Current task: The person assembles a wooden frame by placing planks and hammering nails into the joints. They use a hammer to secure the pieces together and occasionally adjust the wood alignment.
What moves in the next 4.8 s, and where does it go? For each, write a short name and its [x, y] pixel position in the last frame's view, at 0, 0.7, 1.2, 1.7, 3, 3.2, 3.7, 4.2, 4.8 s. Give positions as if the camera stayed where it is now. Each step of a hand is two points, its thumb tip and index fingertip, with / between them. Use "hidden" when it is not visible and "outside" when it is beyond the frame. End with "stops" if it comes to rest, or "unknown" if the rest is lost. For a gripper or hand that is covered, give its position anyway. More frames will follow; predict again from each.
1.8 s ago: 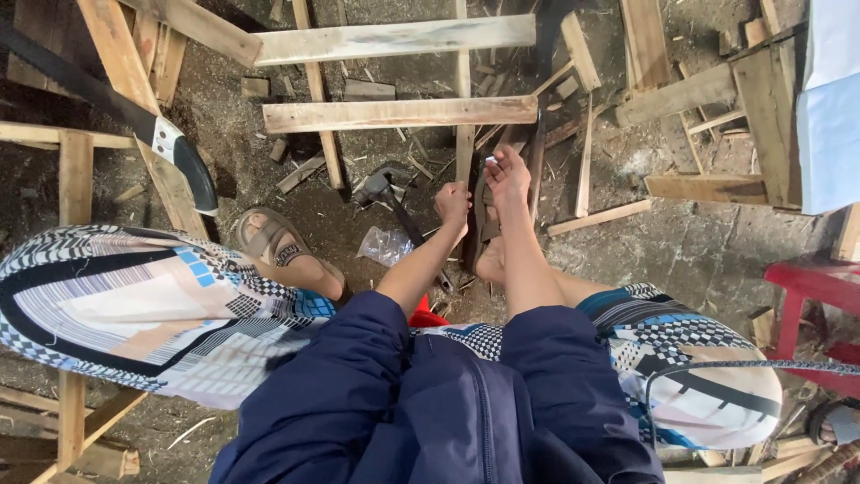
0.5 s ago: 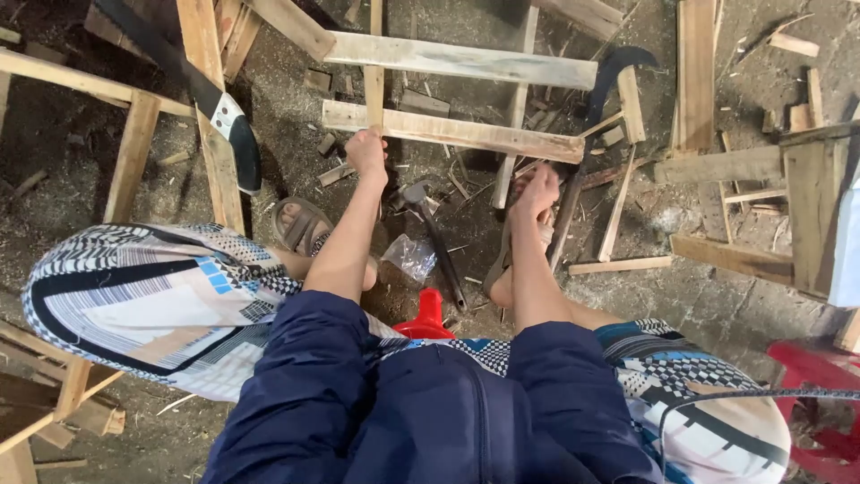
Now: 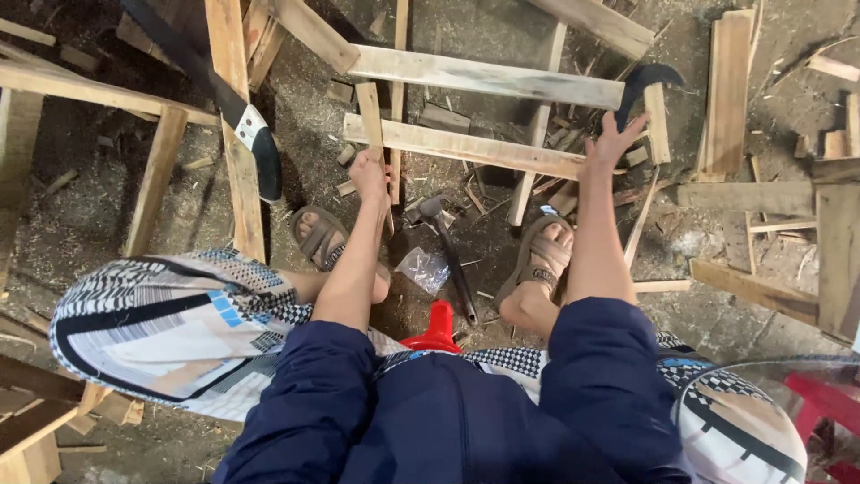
tapered wooden stick: [375, 141] [387, 144] [380, 167] [396, 172] [340, 148] [338, 149] [340, 153] [389, 169] [389, 165]
left hand: [377, 150]/[381, 151] [388, 150]/[389, 151] [409, 186]/[381, 177] [400, 189]/[390, 184] [350, 143]/[347, 141] [352, 146]/[346, 143] [353, 149]/[347, 147] [408, 187]/[385, 179] [402, 170]/[387, 178]
right hand: [605, 109]/[650, 111] [610, 113]/[626, 111] [515, 191]/[537, 195] [518, 180]/[530, 184] [610, 143]/[619, 136] [596, 123]/[586, 125] [591, 126]/[593, 122] [519, 186]/[533, 189] [528, 179]/[540, 191]

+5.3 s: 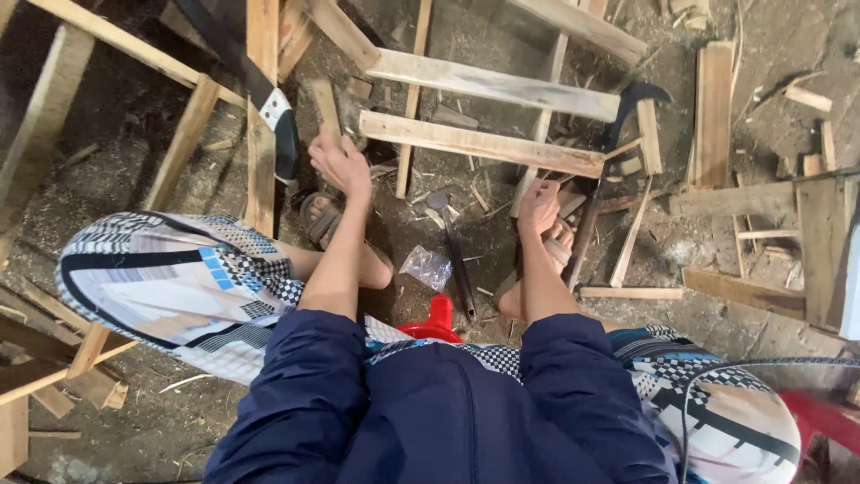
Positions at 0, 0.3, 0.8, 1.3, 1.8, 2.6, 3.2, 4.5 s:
tapered wooden stick: [331, 126] [310, 141] stops
wooden plank frame: [489, 85] [492, 87] [493, 83] [491, 84] [483, 88] [464, 93] stops
small bowl of nails: hidden hidden outside outside [201, 72] [410, 144] [419, 154] [418, 151]
left hand: [344, 134]/[325, 123] [203, 68]/[151, 57] outside outside [188, 113]/[150, 26] [389, 173]/[388, 73] [397, 183]/[404, 91] [398, 185]/[405, 98]
right hand: [539, 180]/[541, 187] [530, 173]/[529, 179] [520, 167]/[518, 171] [544, 161]/[540, 159] [578, 97]/[581, 86] [446, 132]/[440, 129] [449, 126]/[449, 129] [426, 156]/[452, 165]

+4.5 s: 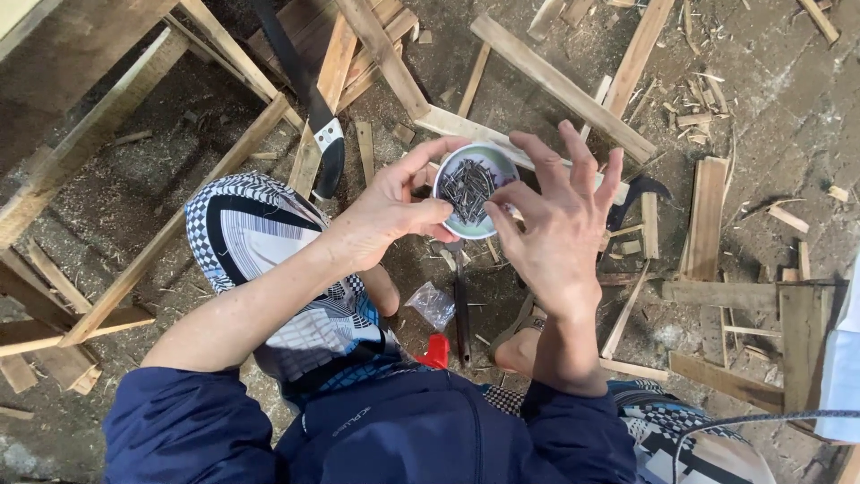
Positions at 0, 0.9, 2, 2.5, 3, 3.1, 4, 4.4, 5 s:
small bowl of nails: [476, 190] [474, 198] [361, 106] [148, 58] outside outside hidden hidden hidden
small metal nail: hidden [556, 160] [572, 158] [601, 148] [601, 152] [603, 154] [568, 160] [449, 79] [424, 106]
left hand: [453, 214]/[472, 146] [444, 218]/[467, 148] [344, 153]/[341, 56] unknown
right hand: [480, 196]/[498, 208] [555, 166]/[545, 168] [591, 159]/[595, 163] [608, 156]/[613, 162] [611, 156]/[614, 167] [614, 157]/[617, 167] [595, 170]/[593, 150] [552, 249]/[552, 260] [586, 301]/[599, 302]

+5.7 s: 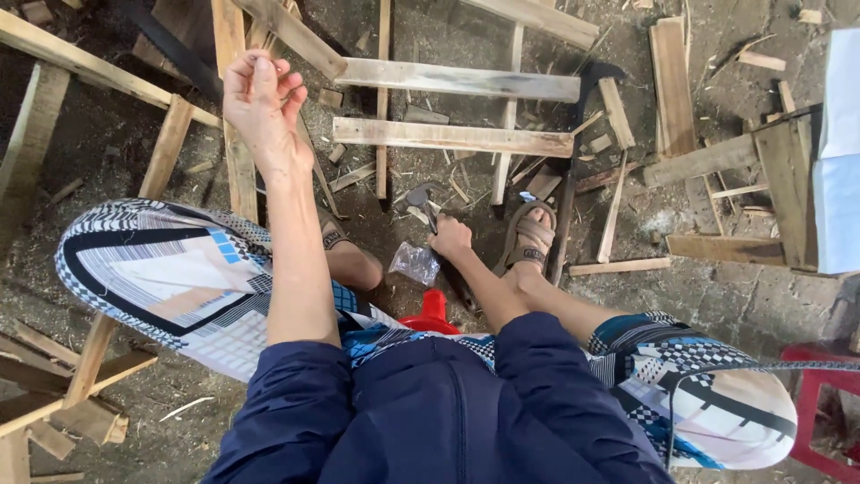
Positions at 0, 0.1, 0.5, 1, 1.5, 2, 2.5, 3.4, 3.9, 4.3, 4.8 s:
claw hammer: [441, 242] [441, 233] [451, 217] [490, 184] [548, 147] [532, 156] [525, 142] [515, 142] [505, 144] stops
small metal nail: [262, 56] [262, 56] [285, 53] [324, 54] [335, 50] [372, 45] [412, 62] [475, 97] [472, 99] [468, 101] [462, 105]
left hand: [268, 57]/[265, 56] [269, 57]/[266, 54] [292, 53]/[290, 56] [329, 52]/[326, 55] [340, 54]/[336, 44] [370, 48]/[367, 40] [412, 63]/[413, 55] [487, 102]/[484, 98] [479, 107]/[476, 108] [468, 103]/[471, 105] [462, 111]/[466, 106]
right hand: [430, 235]/[442, 226] [434, 232]/[444, 223] [434, 208]/[446, 205] [468, 158]/[470, 162] [545, 110]/[560, 101] [530, 108]/[536, 114] [515, 96]/[516, 111] [484, 82]/[492, 89] [481, 87]/[482, 89] [479, 88]/[480, 91] [479, 99]/[477, 99]

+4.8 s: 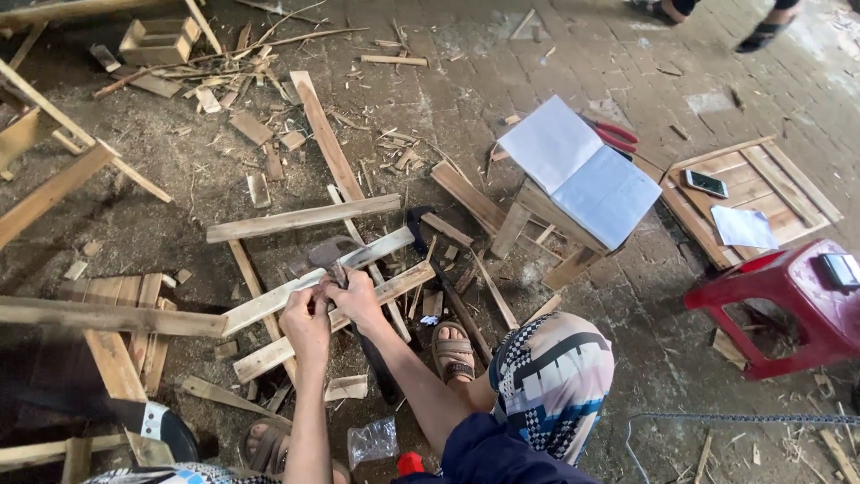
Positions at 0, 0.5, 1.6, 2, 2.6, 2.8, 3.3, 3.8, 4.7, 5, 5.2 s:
claw hammer: [353, 307] [371, 301] [405, 280] [404, 275] [395, 262] [388, 255] [384, 257] [390, 257] [378, 255] [382, 244] [385, 249]
small metal nail: [318, 293] [313, 303] [359, 251] [364, 251] [362, 253] [364, 255] [366, 259] [366, 256] stops
left hand: [321, 297]/[321, 292] [317, 305]/[313, 300] [364, 252]/[363, 250] [367, 254]/[365, 252] [367, 255]/[365, 254] [368, 257]/[366, 256] [369, 261]/[367, 261] [369, 260]/[367, 259] [347, 266]/[341, 253] stops
right hand: [324, 284]/[324, 284] [340, 276]/[345, 272] [392, 254]/[394, 267] [395, 252]/[396, 265] [385, 249]/[386, 259] [372, 243]/[377, 254] [369, 249]/[375, 250] [372, 251]/[377, 253] [361, 248]/[369, 249] [368, 244]/[372, 249] [370, 248]/[379, 247]

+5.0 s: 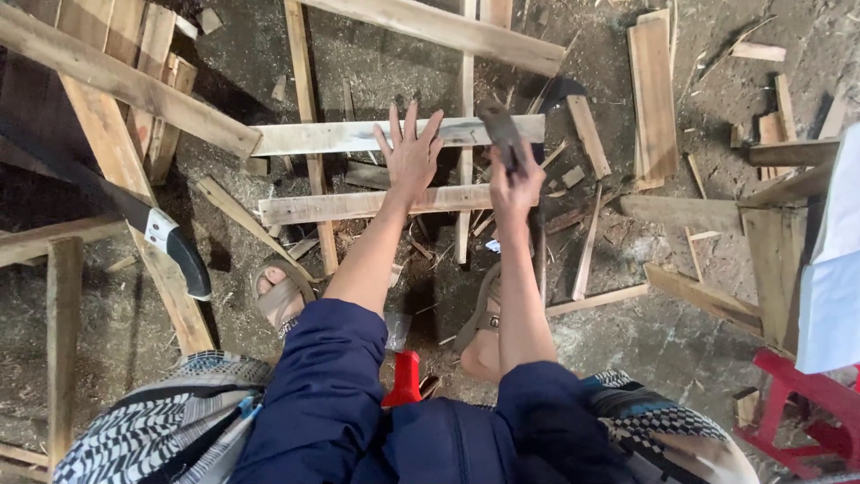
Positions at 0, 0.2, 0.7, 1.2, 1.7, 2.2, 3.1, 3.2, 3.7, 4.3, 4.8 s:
claw hammer: [511, 159] [506, 154] [521, 156] [517, 160] [533, 164] [520, 175] [524, 186] [522, 172] [523, 190] [565, 166] [524, 164]
left hand: [442, 134]/[440, 110] [442, 134]/[441, 109] [441, 134]/[440, 111] [443, 135]/[441, 113] [446, 136]/[439, 110] [472, 134]/[456, 120] [450, 130]/[448, 116] [452, 132]/[448, 115] [449, 129]/[448, 114] [431, 145]/[449, 111] [421, 150]/[448, 118]
right hand: [491, 148]/[492, 155] [488, 142]/[500, 143] [500, 144]/[496, 154] [497, 154]/[500, 157] [521, 149]/[515, 174] [513, 158]/[509, 175] [474, 183]/[478, 166] [474, 167]/[482, 156] [472, 195]/[482, 181] [566, 134]/[567, 133] [511, 156]/[514, 141]

